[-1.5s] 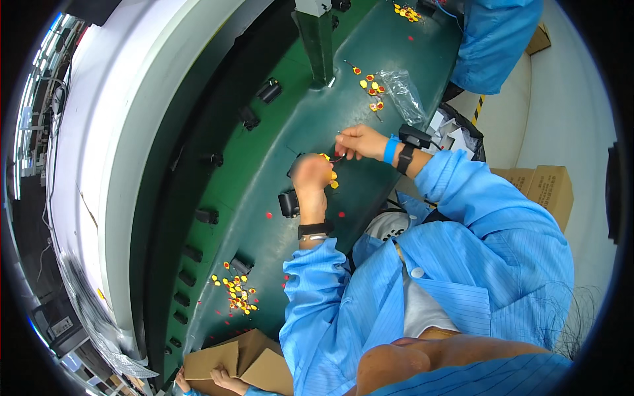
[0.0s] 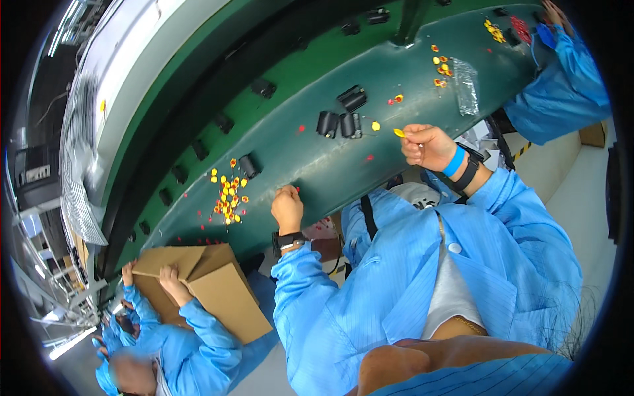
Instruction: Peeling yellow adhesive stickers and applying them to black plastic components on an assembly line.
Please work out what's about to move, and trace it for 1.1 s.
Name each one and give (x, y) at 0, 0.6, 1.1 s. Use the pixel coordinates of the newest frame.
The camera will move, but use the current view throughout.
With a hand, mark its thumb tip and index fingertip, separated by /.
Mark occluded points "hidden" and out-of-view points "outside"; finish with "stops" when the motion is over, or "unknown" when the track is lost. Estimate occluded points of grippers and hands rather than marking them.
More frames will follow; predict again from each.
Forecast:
yellow round stickers with wires: (399, 133) (396, 119) (405, 109)
left hand: (294, 192)/(293, 191) (271, 126)/(275, 115) (294, 85)/(291, 83)
right hand: (407, 134)/(410, 139) (403, 119)/(404, 125) (411, 107)/(412, 113)

